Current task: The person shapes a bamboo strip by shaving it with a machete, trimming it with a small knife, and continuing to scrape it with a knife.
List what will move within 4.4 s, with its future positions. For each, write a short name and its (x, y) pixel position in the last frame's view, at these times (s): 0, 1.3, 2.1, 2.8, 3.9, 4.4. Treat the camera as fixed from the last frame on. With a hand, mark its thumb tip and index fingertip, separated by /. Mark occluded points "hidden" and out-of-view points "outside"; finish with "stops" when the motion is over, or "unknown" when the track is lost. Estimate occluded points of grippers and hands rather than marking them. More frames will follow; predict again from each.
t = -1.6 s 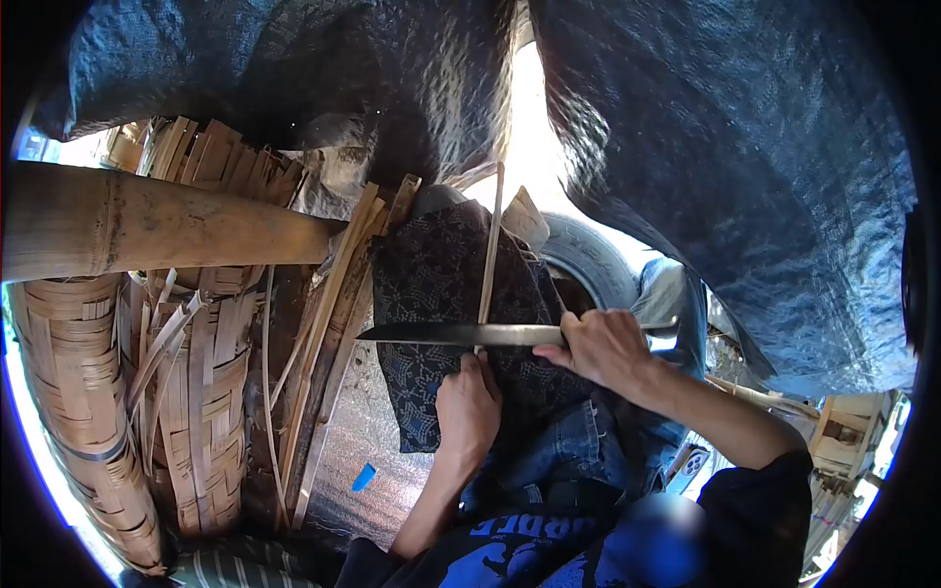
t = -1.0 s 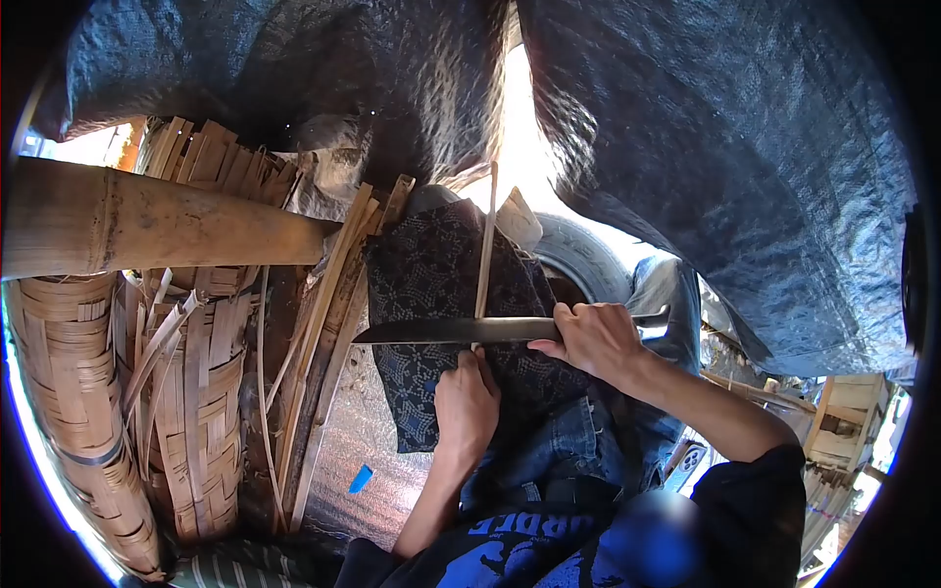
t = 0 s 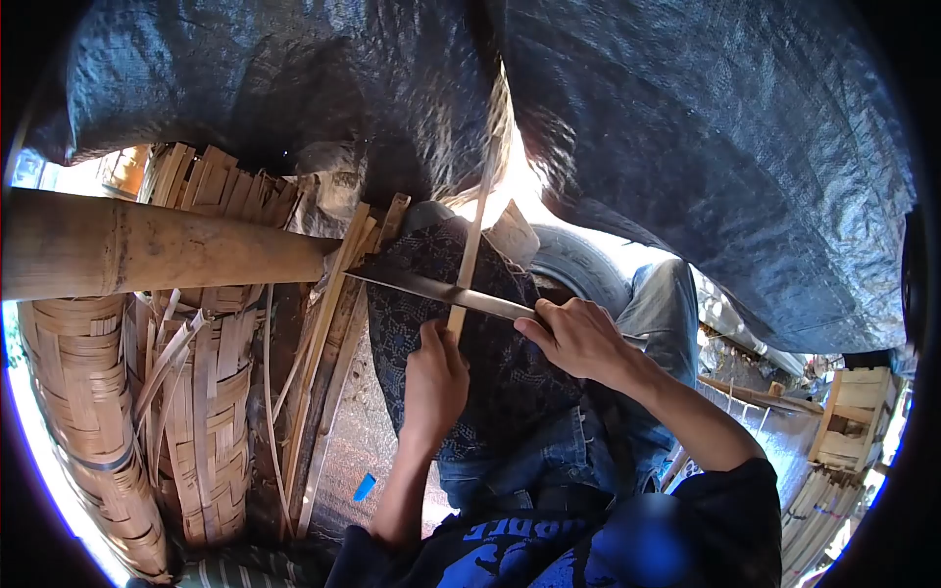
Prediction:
long thin bamboo strip: (459, 309) (463, 336) (451, 326) (458, 321) (459, 313) (453, 331)
machete: (478, 301) (489, 311) (463, 348) (431, 320) (436, 311) (456, 328)
left hand: (448, 339)/(448, 331) (463, 368)/(456, 354) (451, 361)/(457, 374) (456, 361)/(457, 346) (452, 365)/(458, 355) (445, 364)/(459, 364)
right hand: (521, 323)/(553, 329) (514, 332)/(549, 328) (499, 368)/(531, 353) (459, 341)/(496, 330) (471, 339)/(508, 335) (484, 352)/(525, 346)

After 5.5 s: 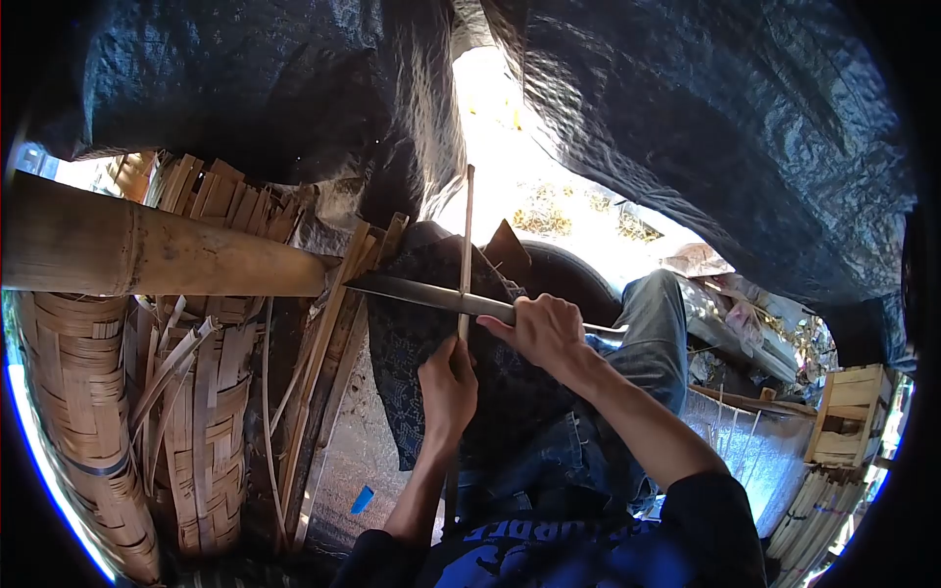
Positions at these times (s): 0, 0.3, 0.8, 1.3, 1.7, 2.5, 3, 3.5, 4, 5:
machete: (473, 304) (452, 305) (443, 305) (475, 309) (454, 303) (503, 318) (489, 332) (492, 299) (488, 293) (497, 263)
left hand: (459, 343)/(466, 352) (451, 348)/(460, 359) (455, 357)/(463, 366) (451, 342)/(465, 361) (457, 351)/(466, 366) (459, 342)/(463, 336) (449, 369)/(455, 361) (444, 417)/(452, 435) (452, 425)/(455, 442) (451, 427)/(460, 444)
right hand: (481, 321)/(530, 326) (466, 324)/(508, 322) (457, 321)/(503, 323) (490, 327)/(535, 328) (468, 318)/(513, 320) (572, 400)/(587, 372) (553, 397)/(554, 368) (550, 369)/(555, 341) (575, 332)/(573, 323) (581, 312)/(579, 298)

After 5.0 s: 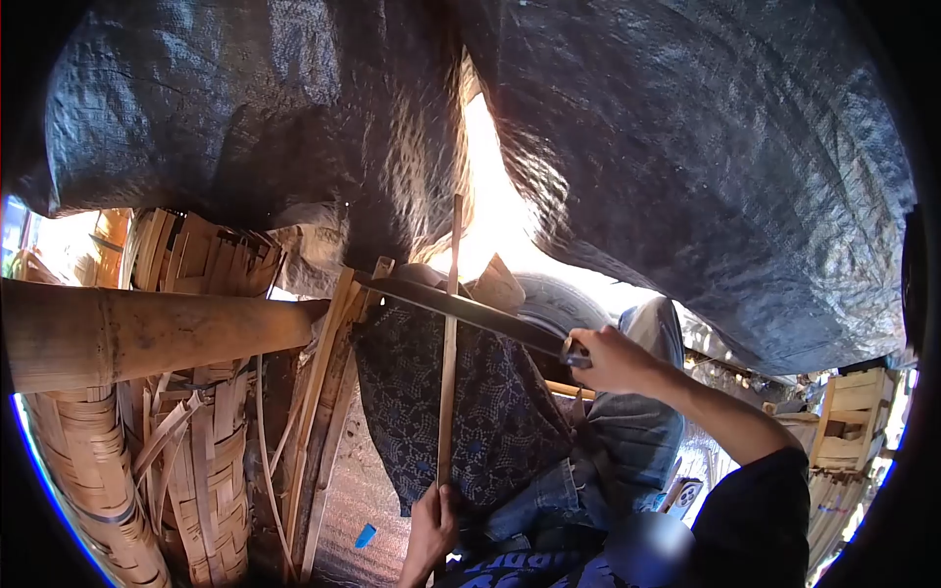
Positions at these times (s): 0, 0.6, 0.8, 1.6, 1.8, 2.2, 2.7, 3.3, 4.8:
long thin bamboo strip: (448, 367) (444, 379) (444, 375) (428, 369) (443, 364) (448, 363) (447, 363) (455, 358) (457, 373)
machete: (488, 319) (475, 400) (472, 393) (592, 396) (682, 474) stops
left hand: (446, 484)/(456, 496) (424, 469)/(434, 504) (424, 470)/(432, 502) (426, 469)/(445, 485) (436, 460)/(448, 462) (441, 452)/(445, 452) (442, 453)/(450, 456) (447, 461)/(452, 460) (451, 434)/(460, 440)
right hand: (576, 368)/(574, 352) (554, 432)/(566, 424) (544, 425)/(567, 416) (653, 458)/(660, 438) (676, 500)/(676, 493) (632, 537)/(639, 535) (634, 519)/(640, 517) (646, 503)/(650, 502) (472, 338)/(467, 340)

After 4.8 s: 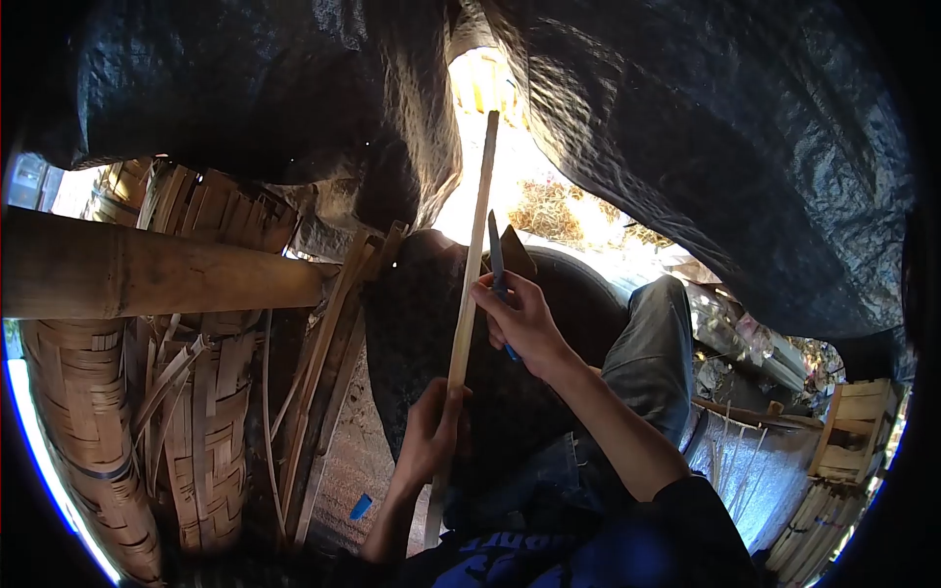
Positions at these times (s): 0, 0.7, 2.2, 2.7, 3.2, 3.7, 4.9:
long thin bamboo strip: (465, 323) (463, 327) (454, 320) (457, 346) (454, 340) (453, 334) (454, 327)
small knife with blue handle: (500, 282) (494, 317) (486, 302) (490, 327) (486, 318) (489, 317) (486, 309)
left hand: (455, 387)/(465, 396) (454, 383)/(469, 398) (452, 352)/(466, 368) (457, 370)/(468, 384) (454, 372)/(466, 385) (452, 365)/(460, 376) (455, 363)/(465, 381)
right hand: (481, 285)/(476, 290) (496, 321)/(507, 310) (474, 306)/(503, 312) (470, 323)/(494, 334) (464, 316)/(488, 322) (471, 316)/(494, 323) (463, 308)/(488, 311)

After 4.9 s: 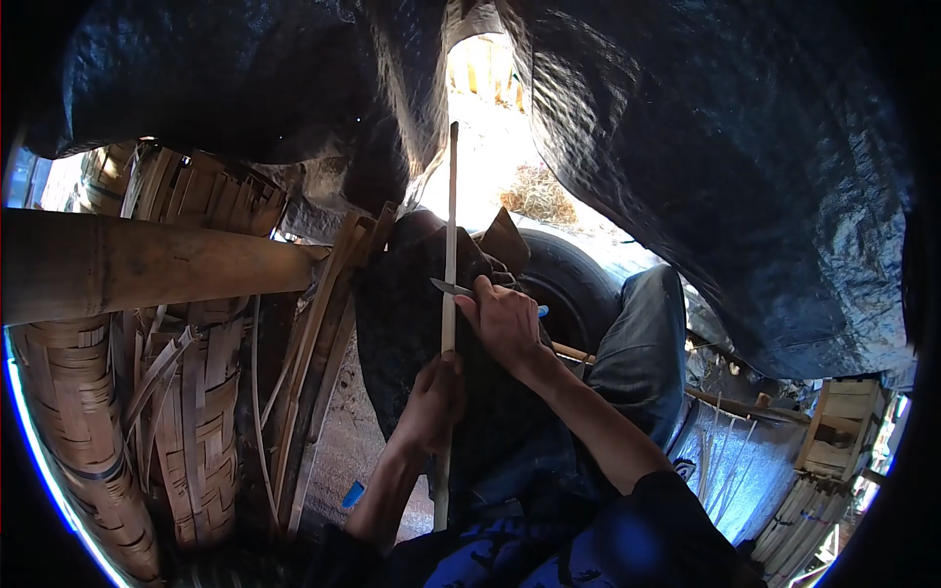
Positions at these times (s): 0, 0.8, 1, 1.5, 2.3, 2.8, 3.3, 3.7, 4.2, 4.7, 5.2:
small knife with blue handle: (481, 297) (490, 333) (495, 345) (491, 349) (486, 342) (494, 340) (487, 312) (483, 316) (481, 311) stops
left hand: (450, 353)/(460, 371) (451, 356)/(464, 377) (456, 375)/(468, 395) stops
right hand: (457, 295)/(483, 299) (479, 344)/(499, 337) (480, 352)/(507, 348) (469, 354)/(499, 351) (462, 347)/(488, 340) (483, 338)/(500, 345) (475, 312)/(494, 321) (467, 316)/(490, 320) (458, 313)/(482, 310) stops

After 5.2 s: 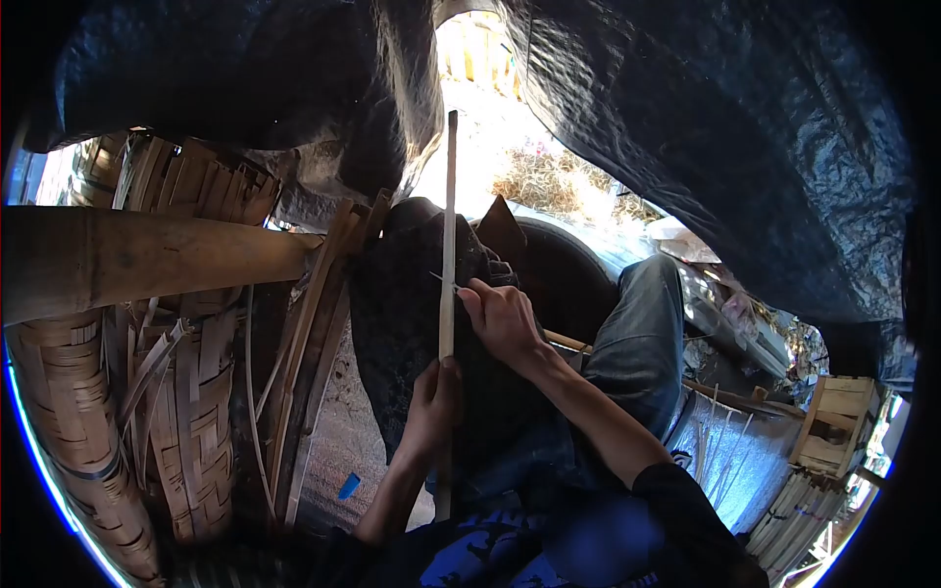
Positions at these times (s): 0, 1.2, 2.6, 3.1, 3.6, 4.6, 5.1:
long thin bamboo strip: (447, 312) (475, 319) (485, 306) (433, 338) (364, 363) (434, 263) (449, 251)
machete: (681, 420) (681, 420) (681, 420) (681, 420) (681, 420) (681, 420) (673, 438)
small knife with blue handle: (473, 293) (527, 316) (535, 245) (488, 222) (486, 271) hidden hidden
left hand: (449, 358)/(461, 378) (464, 373)/(478, 392) (469, 367)/(481, 388) (529, 518)/(517, 494) (237, 531)/(231, 449) (53, 338)/(146, 345) (31, 307)/(142, 324)
right hand: (457, 294)/(477, 300) (505, 317)/(528, 319) (519, 218)/(501, 237) (469, 198)/(463, 220) (473, 238)/(465, 251) (639, 327)/(636, 312) (660, 472)/(660, 468)

